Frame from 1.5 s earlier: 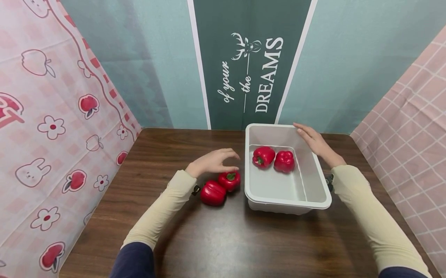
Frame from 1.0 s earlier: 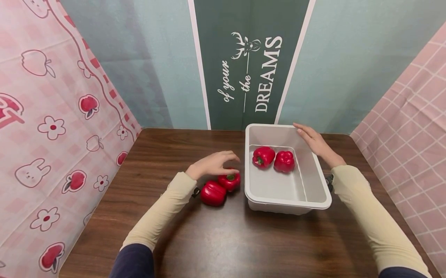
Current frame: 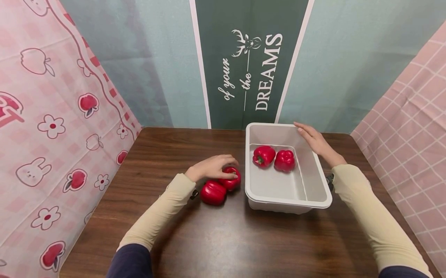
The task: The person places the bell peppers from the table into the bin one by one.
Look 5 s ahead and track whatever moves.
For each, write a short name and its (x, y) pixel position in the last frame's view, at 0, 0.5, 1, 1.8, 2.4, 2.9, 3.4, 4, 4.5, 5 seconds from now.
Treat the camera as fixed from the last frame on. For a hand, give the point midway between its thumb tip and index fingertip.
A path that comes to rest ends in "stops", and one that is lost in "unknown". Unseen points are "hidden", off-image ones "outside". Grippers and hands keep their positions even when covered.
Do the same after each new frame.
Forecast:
red bell pepper: (231, 178) (231, 178) (231, 178) (232, 179) (232, 179) (232, 177) (231, 175) (231, 172) (230, 170) (230, 168)
left hand: (241, 173) (241, 175) (241, 178) (241, 182) (242, 182) (242, 181) (241, 179) (241, 176) (240, 174) (241, 172)

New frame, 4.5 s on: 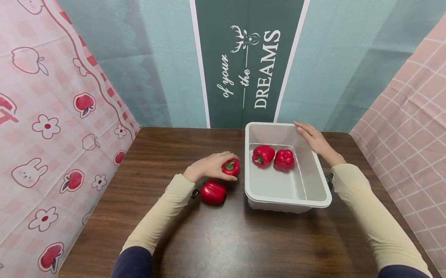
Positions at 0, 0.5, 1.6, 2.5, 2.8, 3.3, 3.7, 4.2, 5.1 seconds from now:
red bell pepper: (231, 168) (230, 165) (232, 160) (231, 156) (232, 155) (231, 153) (231, 151) (232, 150) (233, 147)
left hand: (240, 172) (241, 170) (241, 164) (242, 160) (242, 158) (242, 155) (243, 154) (243, 153) (244, 150)

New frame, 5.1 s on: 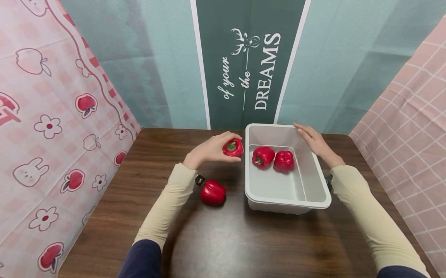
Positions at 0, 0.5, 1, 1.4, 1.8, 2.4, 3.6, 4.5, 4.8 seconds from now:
red bell pepper: (233, 148) (233, 147) (234, 146) (235, 145) (235, 144) (236, 143) (240, 142) (243, 141) (244, 140)

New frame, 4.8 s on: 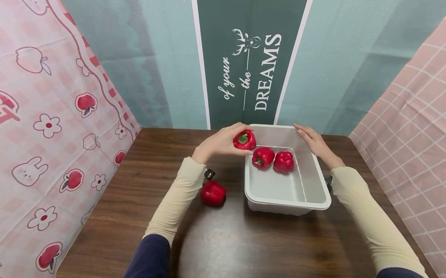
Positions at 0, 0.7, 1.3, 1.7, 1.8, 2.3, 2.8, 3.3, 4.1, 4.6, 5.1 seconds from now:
red bell pepper: (245, 141) (247, 140) (251, 139) (252, 138) (252, 137) (254, 138) (254, 139) (256, 140) (259, 141) stops
left hand: (256, 143) (260, 142) (263, 141) (264, 140) (264, 140) (266, 140) (267, 141) (269, 142) (272, 143) stops

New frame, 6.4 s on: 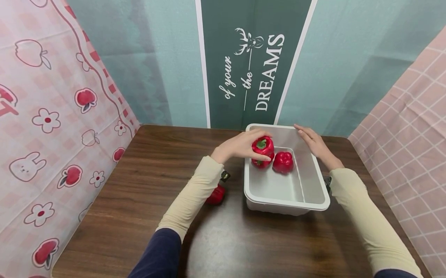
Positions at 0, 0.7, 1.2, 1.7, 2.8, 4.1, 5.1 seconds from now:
red bell pepper: (263, 147) (264, 148) (264, 149) (264, 150) (264, 151) (280, 181) (280, 181)

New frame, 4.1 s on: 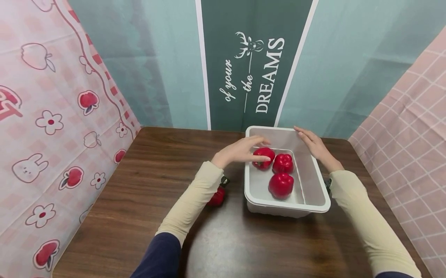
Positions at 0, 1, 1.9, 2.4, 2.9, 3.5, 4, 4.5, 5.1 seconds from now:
left hand: (274, 154) (272, 154) (271, 154) (270, 155) (269, 155) (267, 155) (268, 150) (266, 149) (264, 151)

